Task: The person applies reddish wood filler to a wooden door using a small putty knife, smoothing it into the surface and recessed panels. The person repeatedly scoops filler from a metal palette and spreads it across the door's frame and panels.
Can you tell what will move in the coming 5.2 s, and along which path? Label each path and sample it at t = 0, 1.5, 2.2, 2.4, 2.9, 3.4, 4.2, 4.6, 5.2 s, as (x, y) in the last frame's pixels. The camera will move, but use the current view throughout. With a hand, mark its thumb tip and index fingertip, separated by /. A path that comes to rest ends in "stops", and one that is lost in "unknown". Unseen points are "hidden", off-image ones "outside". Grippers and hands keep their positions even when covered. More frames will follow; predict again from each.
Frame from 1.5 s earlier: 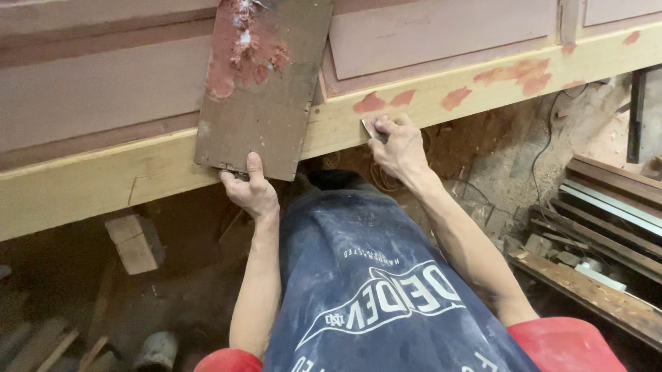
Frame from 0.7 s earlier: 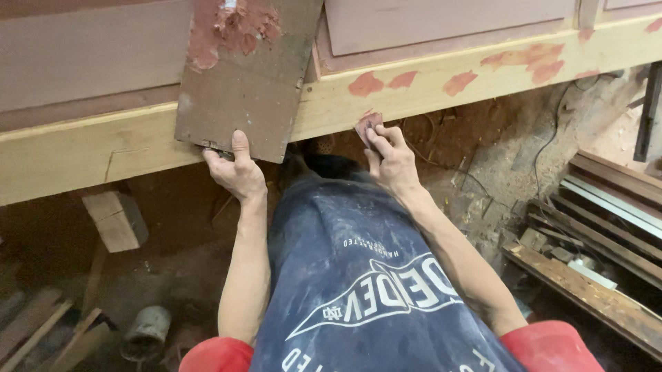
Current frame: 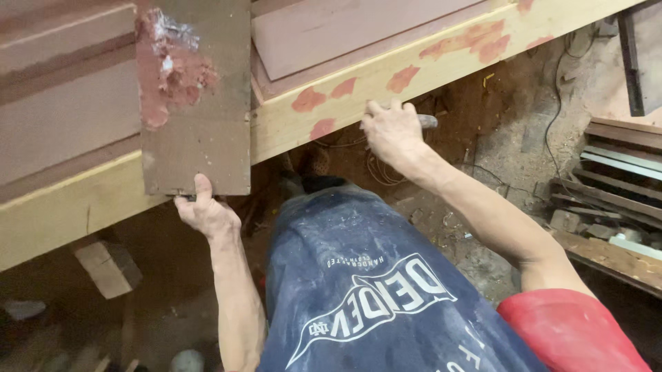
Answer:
rectangular metal filler palette: (194, 88) (227, 100) (214, 109) (217, 109) (215, 116) (212, 115) (212, 113) (209, 99) (205, 113)
small putty knife: (398, 122) (261, 60) (328, 147) (322, 140) (320, 141) (321, 135) (321, 152) (320, 165) (334, 146)
left hand: (199, 175)/(187, 174) (211, 175)/(189, 166) (192, 171)/(173, 166) (197, 171)/(184, 169) (198, 172)/(186, 174) (193, 170)/(182, 174) (193, 169)/(182, 178) (195, 166)/(182, 173) (188, 168)/(172, 177)
right hand: (375, 132)/(373, 122) (276, 82)/(258, 70) (329, 157)/(322, 138) (324, 151)/(318, 131) (325, 148)/(318, 132) (320, 145)/(314, 126) (312, 149)/(311, 135) (312, 163)/(312, 148) (330, 154)/(328, 136)

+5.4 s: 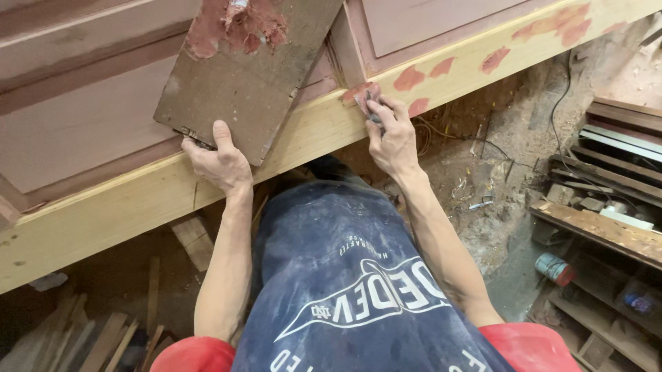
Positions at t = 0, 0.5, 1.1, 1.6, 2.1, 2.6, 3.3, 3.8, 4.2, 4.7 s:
rectangular metal filler palette: (248, 62) (253, 62) (278, 43) (278, 40) (267, 55) (269, 56) (270, 44) (262, 46) (276, 37) (318, 42)
small putty knife: (371, 107) (375, 113) (418, 147) (411, 172) (388, 163) (427, 142) (327, 43) outside (379, 60) (482, 118)
left hand: (218, 123)/(197, 127) (221, 118)/(199, 123) (237, 110)/(200, 113) (243, 123)/(218, 125) (239, 127)/(217, 132) (243, 125)/(219, 130) (244, 114)/(220, 123) (243, 113)/(222, 121) (246, 110)/(218, 105) (270, 111)/(251, 98)
right hand: (370, 123)/(371, 103) (374, 99)/(369, 92) (410, 151)/(430, 136) (402, 173)/(416, 162) (385, 162)/(387, 148) (422, 140)/(426, 126) (339, 54)/(326, 35) (308, 7)/outside (379, 71)/(372, 52) (479, 129)/(480, 114)

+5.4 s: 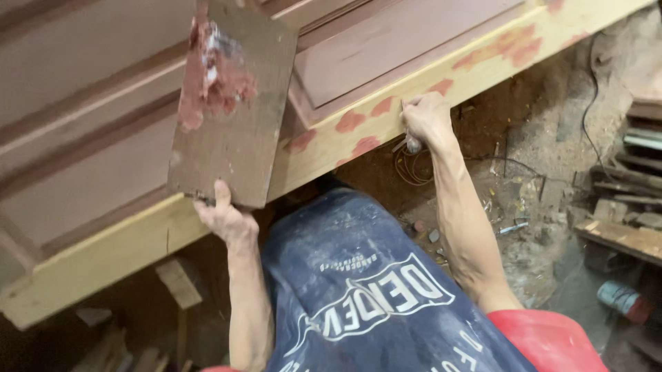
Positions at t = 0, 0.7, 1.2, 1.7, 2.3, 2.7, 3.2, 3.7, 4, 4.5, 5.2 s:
rectangular metal filler palette: (234, 105) (218, 137) (231, 134) (204, 192) (149, 329) outside outside (36, 226) outside outside outside
small putty knife: (409, 124) (346, 154) (399, 126) (311, 175) (269, 247) (206, 314) (163, 287) (106, 247) (137, 227) (91, 257) (94, 254)
left hand: (223, 183)/(199, 177) (223, 204)/(210, 205) (244, 190)/(238, 186) (223, 244)/(219, 236) outside/(178, 358) outside outside (31, 299)/(37, 282) outside outside outside
right hand: (409, 108)/(402, 116) (332, 147)/(331, 142) (388, 116)/(382, 110) (304, 181)/(296, 169) (258, 245)/(255, 234) (190, 312)/(190, 295) (161, 296)/(159, 277) (133, 260)/(106, 257) (141, 241)/(134, 225) (90, 268)/(88, 246) (91, 263)/(93, 246)

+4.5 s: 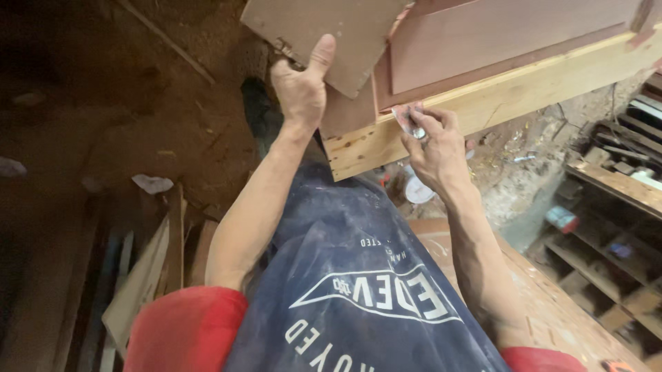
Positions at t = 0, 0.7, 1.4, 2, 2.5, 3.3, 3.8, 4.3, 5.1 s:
rectangular metal filler palette: (341, 12) (341, 22) (343, 23) (348, 25) (342, 31) (371, 13) outside outside outside
small putty knife: (414, 125) (406, 120) (412, 124) (416, 125) (417, 123) (453, 97) (412, 70) outside outside
left hand: (329, 43)/(327, 43) (339, 43)/(337, 43) (341, 45)/(338, 43) (348, 48)/(344, 49) (346, 49)/(344, 49) (358, 54)/(349, 52) (377, 67)/(347, 70) (383, 56)/(350, 65) (384, 52)/(353, 59)
right hand: (405, 137)/(413, 110) (399, 129)/(400, 109) (403, 128)/(399, 126) (407, 128)/(405, 114) (413, 123)/(408, 118) (452, 118)/(451, 89) (418, 87)/(408, 66) outside outside

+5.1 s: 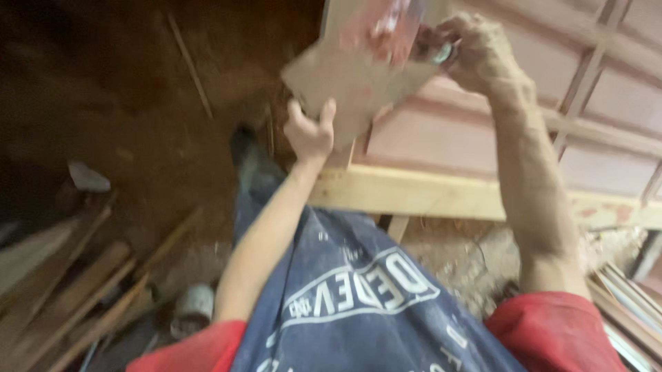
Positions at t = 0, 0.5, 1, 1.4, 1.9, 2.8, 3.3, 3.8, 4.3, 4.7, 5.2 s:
rectangular metal filler palette: (362, 60) (354, 91) (352, 98) (353, 98) (348, 96) stops
small putty knife: (437, 50) (399, 138) (389, 134) (389, 130) (390, 130) (386, 131) (388, 131) (384, 134) stops
left hand: (332, 102)/(310, 101) (331, 92)/(305, 88) (326, 91)/(313, 82) (329, 91)/(318, 84) (325, 89)/(316, 85) (321, 90)/(313, 86) (319, 92)/(307, 84) stops
right hand: (434, 47)/(435, 28) (391, 152)/(388, 151) (378, 146)/(373, 143) (380, 138)/(378, 133) (376, 138)/(372, 130) (379, 150)/(373, 137) (381, 148)/(374, 140) (369, 145)/(366, 135) (378, 145)/(372, 133) (374, 148)/(369, 136) (366, 148)/(369, 140)

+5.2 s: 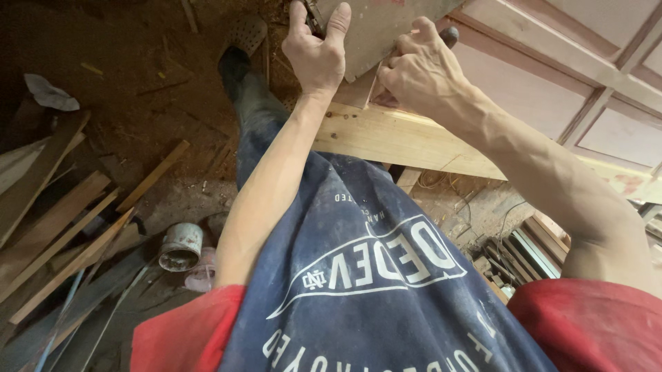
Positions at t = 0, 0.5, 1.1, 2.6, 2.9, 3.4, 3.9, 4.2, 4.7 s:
rectangular metal filler palette: (379, 12) (378, 14) (381, 16) outside outside outside outside (460, 16) (439, 104)
small putty knife: (412, 69) (413, 72) (429, 70) (457, 126) (428, 151) (412, 127) (446, 183) (443, 194) (416, 185)
left hand: (343, 5)/outside (345, 9)/(327, 1) (345, 9)/(326, 3) (355, 15)/(333, 6) (362, 16)/(337, 9) (367, 19)/(335, 11) outside (373, 62)/(363, 14) (375, 117)/(370, 97)
right hand: (389, 88)/(393, 78) (402, 89)/(399, 75) (417, 89)/(412, 81) (459, 124)/(469, 116) (422, 141)/(429, 128) (411, 135)/(415, 114) (448, 183)/(450, 173) (442, 196)/(446, 184) (412, 188)/(422, 174)

